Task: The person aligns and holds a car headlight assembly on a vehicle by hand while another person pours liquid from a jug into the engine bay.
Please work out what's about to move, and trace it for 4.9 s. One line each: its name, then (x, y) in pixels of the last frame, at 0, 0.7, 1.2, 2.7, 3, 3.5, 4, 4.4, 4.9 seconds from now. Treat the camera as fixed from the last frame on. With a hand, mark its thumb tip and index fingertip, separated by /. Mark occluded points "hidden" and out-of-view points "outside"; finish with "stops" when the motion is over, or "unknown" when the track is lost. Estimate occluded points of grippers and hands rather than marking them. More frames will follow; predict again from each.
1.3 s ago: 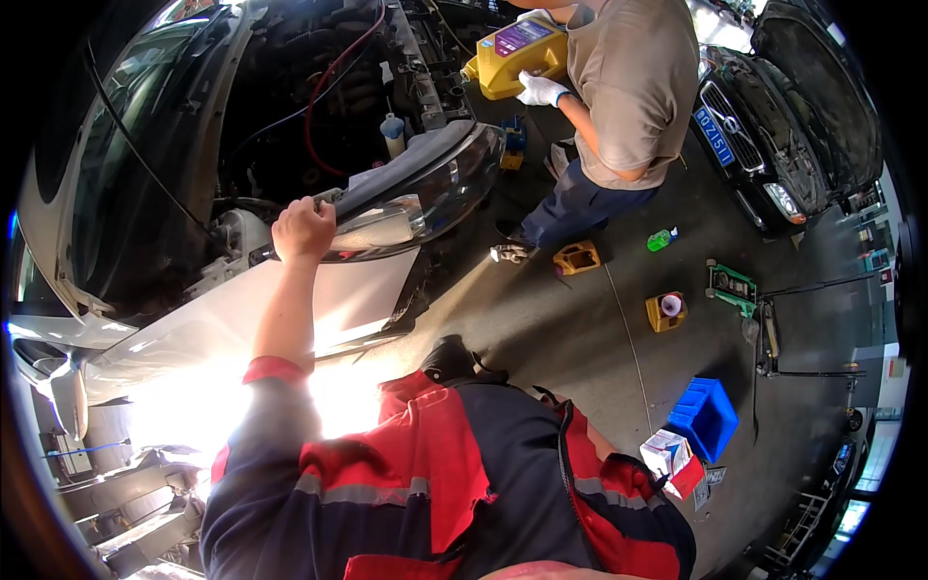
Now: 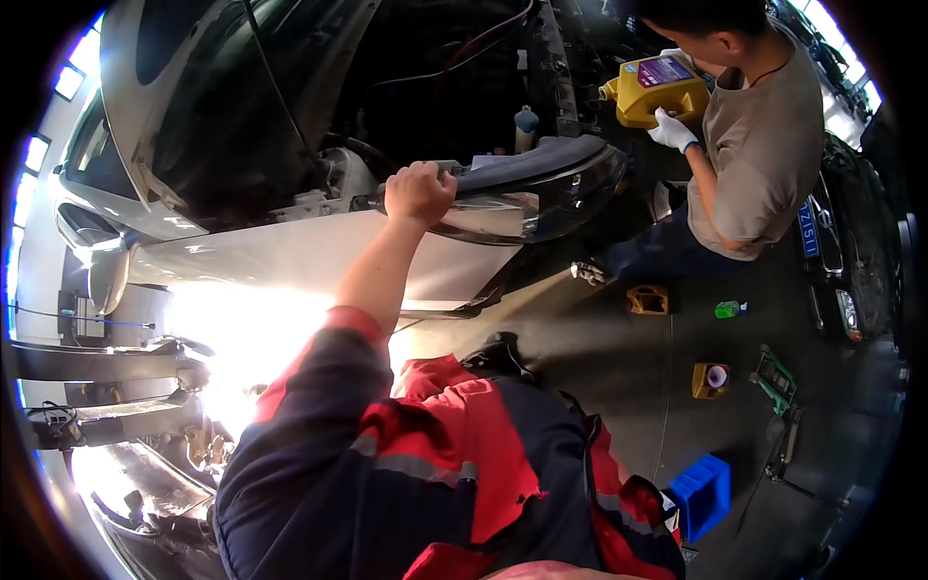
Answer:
right hand: (579, 412)/(580, 411) (596, 349)/(594, 348) (423, 303)/(392, 278) (590, 425)/(596, 423) (571, 387)/(572, 385) (580, 396)/(581, 397) (573, 392)/(572, 397) stops

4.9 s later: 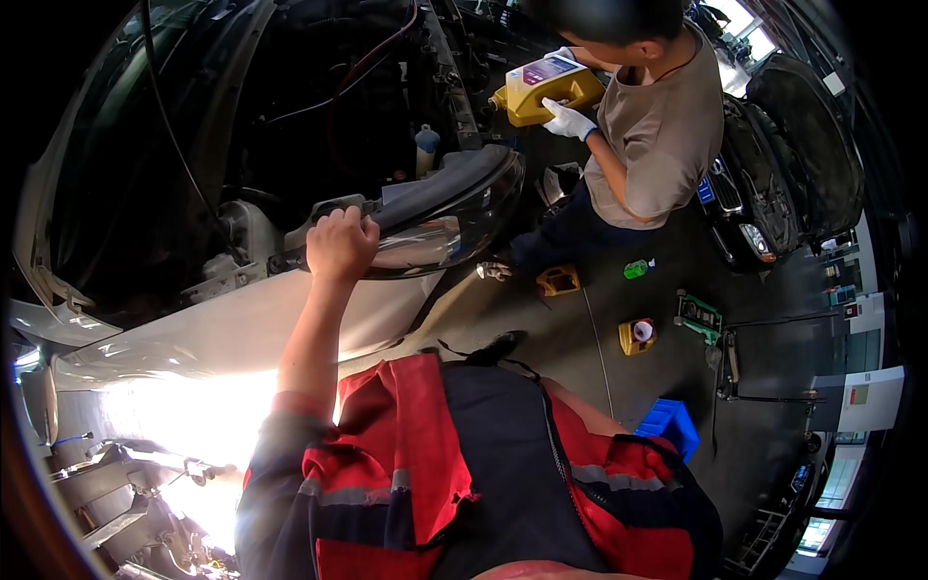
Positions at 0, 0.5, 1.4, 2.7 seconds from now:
right hand: (524, 386)/(524, 393) (524, 384)/(523, 392) (525, 387)/(524, 388) (513, 366)/(513, 365)

